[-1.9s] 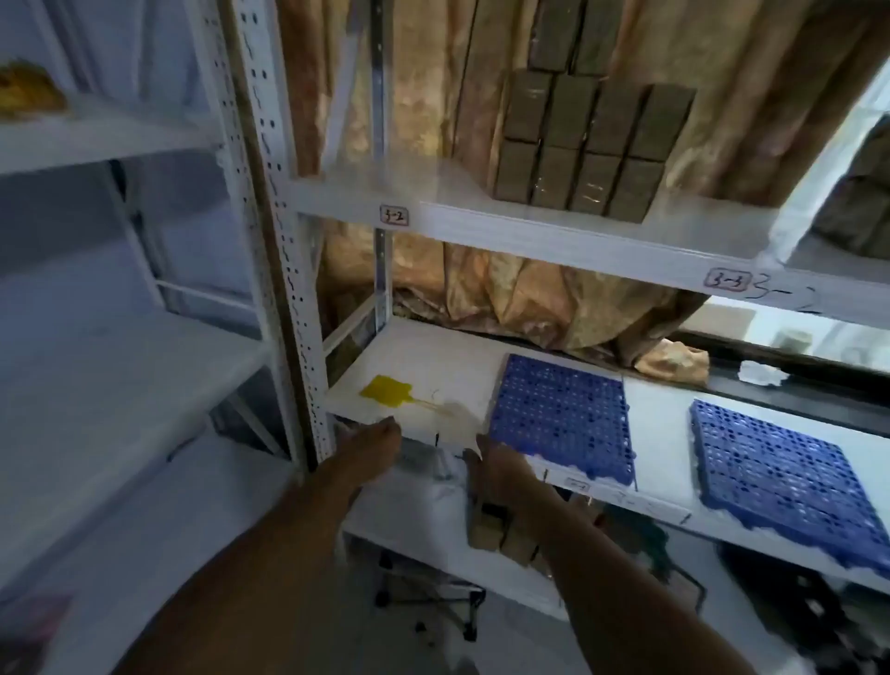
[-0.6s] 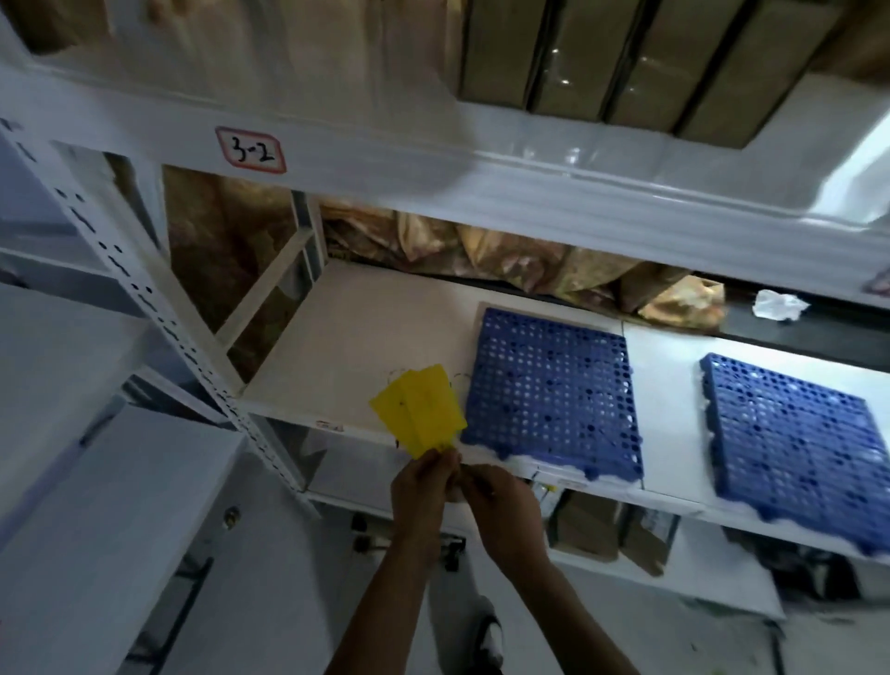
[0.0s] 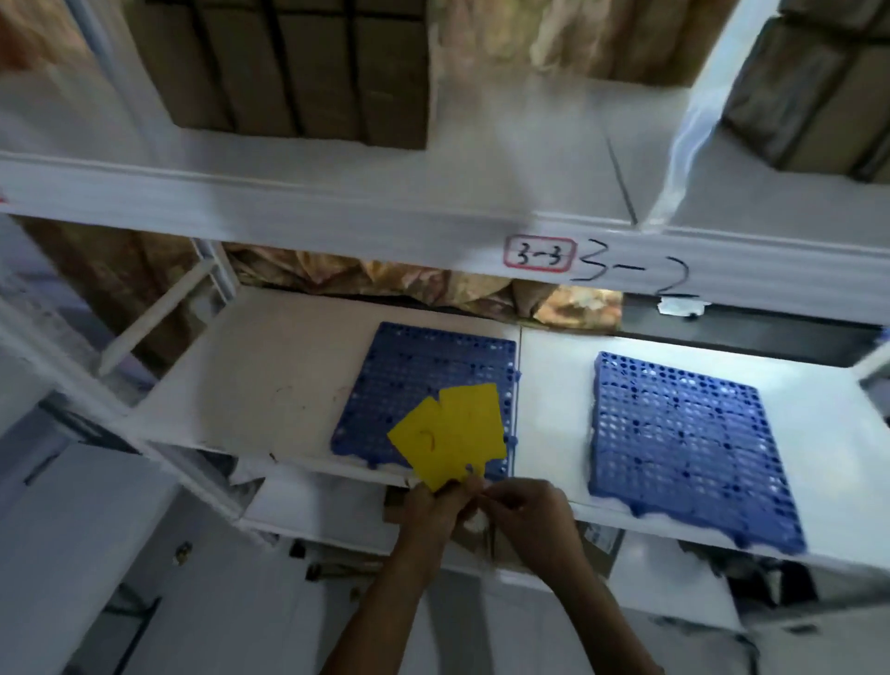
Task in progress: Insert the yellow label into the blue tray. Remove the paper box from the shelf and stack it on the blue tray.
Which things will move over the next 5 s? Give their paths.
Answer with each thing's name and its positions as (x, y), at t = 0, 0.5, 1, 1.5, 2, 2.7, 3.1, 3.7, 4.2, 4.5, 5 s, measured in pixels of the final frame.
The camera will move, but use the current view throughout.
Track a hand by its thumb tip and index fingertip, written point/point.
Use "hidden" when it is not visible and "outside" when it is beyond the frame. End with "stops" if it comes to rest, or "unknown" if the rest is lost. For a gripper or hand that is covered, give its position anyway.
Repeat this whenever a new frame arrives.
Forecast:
yellow label tag: (473, 422) (603, 440) (646, 475) (658, 477) (646, 476) stops
yellow label tag with red mark: (427, 443) (509, 455) (541, 453) (590, 438) (566, 441) (402, 432) (365, 428) stops
left hand: (480, 485)/(477, 474) (561, 497)/(552, 500) (586, 495)/(581, 501) (632, 481)/(621, 487) (604, 482)/(594, 501) (451, 453)/(458, 467) (383, 468)/(386, 478) (312, 503)/(326, 515) outside/(74, 160) outside outside
right hand: (482, 498)/(482, 507) (652, 492)/(651, 500) (709, 497)/(707, 496) (795, 499)/(784, 489) (691, 491)/(687, 482) (458, 468)/(456, 475) (419, 441)/(419, 449) (405, 464)/(413, 463) (55, 290)/(108, 293) outside outside

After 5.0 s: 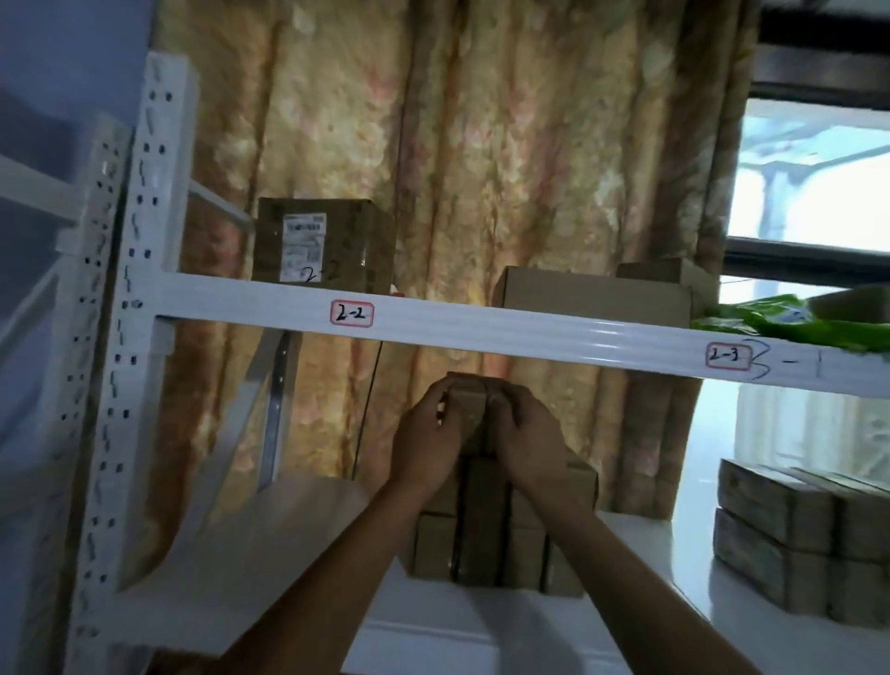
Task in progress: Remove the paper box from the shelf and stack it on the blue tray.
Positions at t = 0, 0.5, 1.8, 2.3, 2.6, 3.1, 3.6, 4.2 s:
pair of small cardboard boxes: (480, 409) (549, 625) outside outside outside stops
left hand: (458, 394)/(465, 375) outside/(501, 649) outside outside outside outside (474, 576)/(452, 527) (436, 489)/(428, 468)
right hand: (502, 396)/(493, 387) outside/(601, 662) outside outside outside outside (523, 555)/(509, 530) (493, 487)/(502, 459)

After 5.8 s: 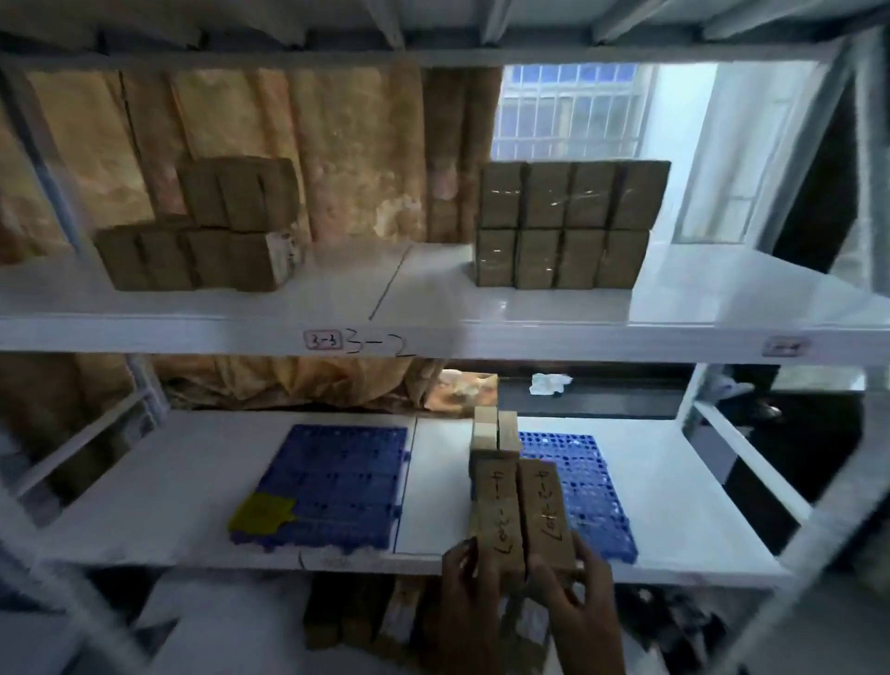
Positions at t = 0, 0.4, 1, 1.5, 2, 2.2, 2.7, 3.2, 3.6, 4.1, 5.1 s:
pair of small cardboard boxes: (523, 519) (547, 491) (569, 465) (554, 442) stops
pair of small cardboard boxes: (146, 257) (146, 257) (146, 257) (146, 257) (146, 257) (146, 257) (146, 257) (143, 237) (134, 245) (109, 252) (397, 524)

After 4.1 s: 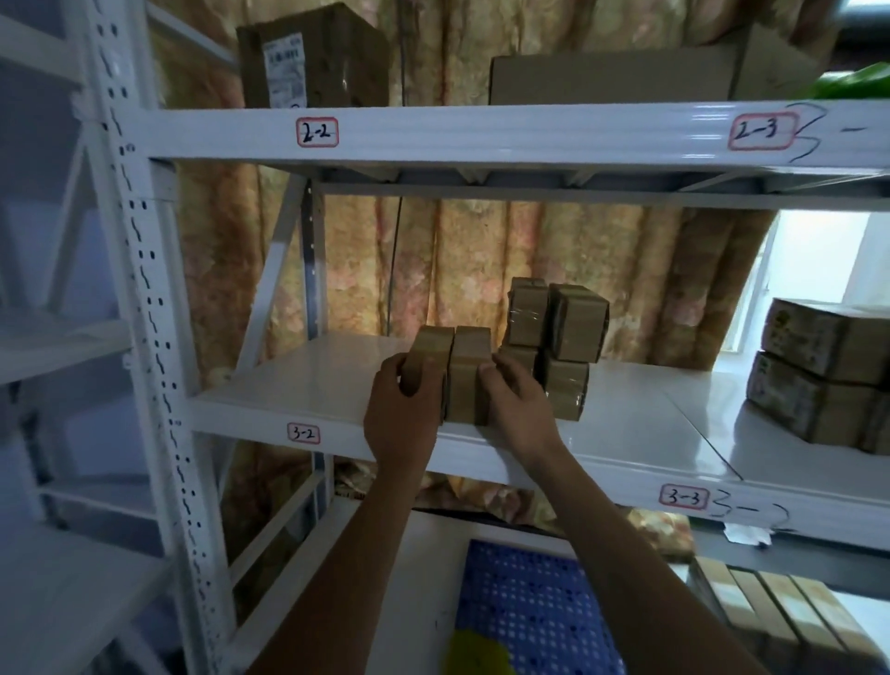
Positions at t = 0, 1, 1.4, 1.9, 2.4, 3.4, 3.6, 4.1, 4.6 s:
pair of small cardboard boxes: (449, 372) outside outside (790, 606) (775, 607) (768, 588) stops
left hand: (428, 361)/(422, 358) outside outside (790, 595)/(752, 578) (773, 589)/(723, 570) (812, 582)/(721, 530) (654, 450)/(620, 435) (528, 322)/(509, 291) (521, 322)/(519, 295)
right hand: (486, 363)/(490, 351) outside outside (827, 603)/(819, 588) (810, 592)/(806, 587) (791, 643)/(728, 618) (691, 493)/(653, 470) (586, 322)/(599, 299) (583, 330)/(590, 306)

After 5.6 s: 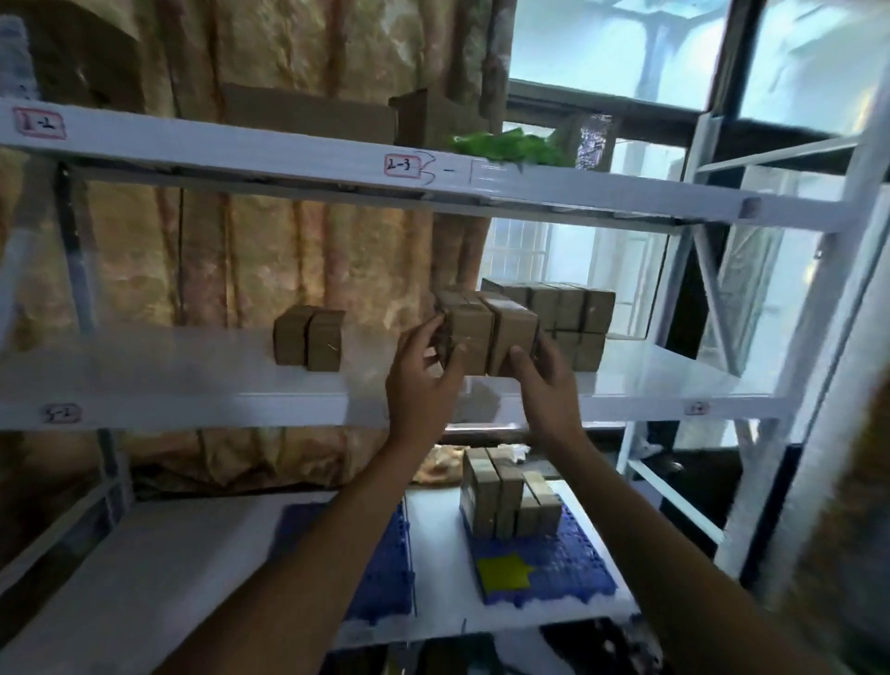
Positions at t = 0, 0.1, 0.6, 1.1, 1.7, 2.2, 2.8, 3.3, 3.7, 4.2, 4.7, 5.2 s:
pair of small cardboard boxes: (485, 331) (537, 354) (655, 530) (589, 483) (551, 474) stops
pair of small cardboard boxes: (309, 338) (309, 338) (309, 338) (309, 338) (309, 338) (309, 338) (309, 338) (309, 338) (309, 338) (321, 334) (324, 316) (391, 359)
left hand: (458, 348)/(445, 318) (512, 375)/(496, 343) (660, 568)/(628, 522) (590, 499)/(571, 483) (555, 490)/(540, 475) (494, 481)/(476, 473) (435, 455)/(423, 459) (314, 407)/(308, 397) (253, 347)/(253, 344) (285, 313)/(291, 331) (295, 314)/(302, 319) (365, 377)/(357, 366)
right hand: (512, 345)/(516, 323) (569, 374)/(569, 351) (679, 537)/(688, 527) (600, 499)/(615, 492) (552, 475)/(566, 470) (570, 465)/(562, 472) (558, 454)/(552, 461) (404, 418)/(396, 427) (338, 341)/(363, 339) (321, 316)/(333, 333) (327, 319)/(340, 323) (413, 392)/(423, 384)

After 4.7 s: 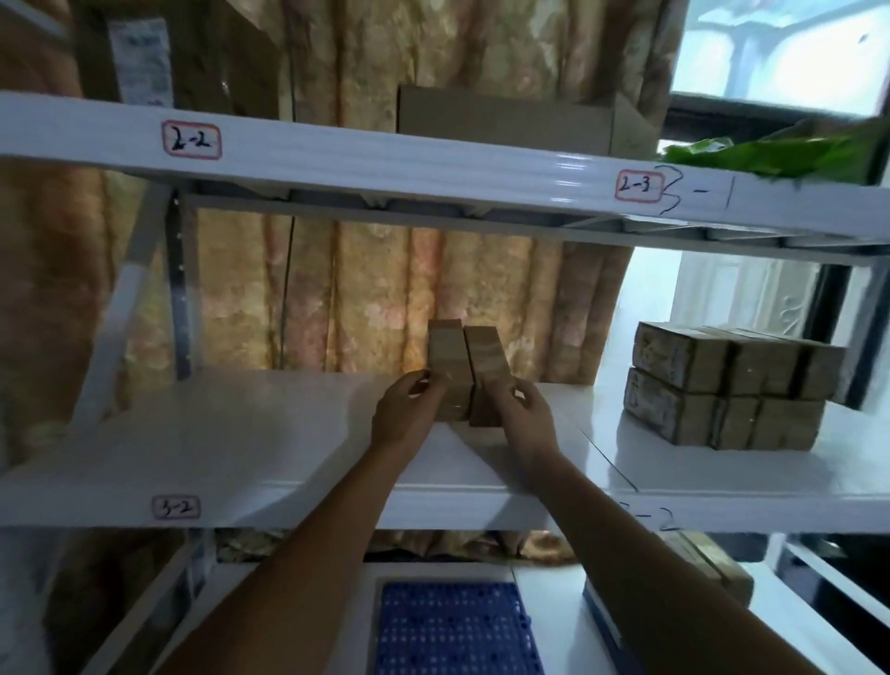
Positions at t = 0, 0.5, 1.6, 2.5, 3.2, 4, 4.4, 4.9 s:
pair of small cardboard boxes: (467, 370) (613, 452) (718, 568) (687, 554) (695, 557) stops
pair of small cardboard boxes: (702, 358) (702, 358) (702, 358) (702, 358) (702, 358) (702, 359) (707, 359) (778, 419)
left hand: (449, 374)/(449, 378) (637, 506)/(596, 475) (725, 574)/(709, 576) (657, 530)/(640, 530) (868, 548)/(862, 583) (703, 341)/(689, 336) (710, 338)/(697, 338) (817, 410)/(780, 398)
right hand: (490, 381)/(495, 382) (696, 526)/(686, 503) (768, 589)/(757, 591) (734, 554)/(713, 563) outside/(885, 571) (778, 348)/(750, 355) (784, 344)/(760, 362) outside

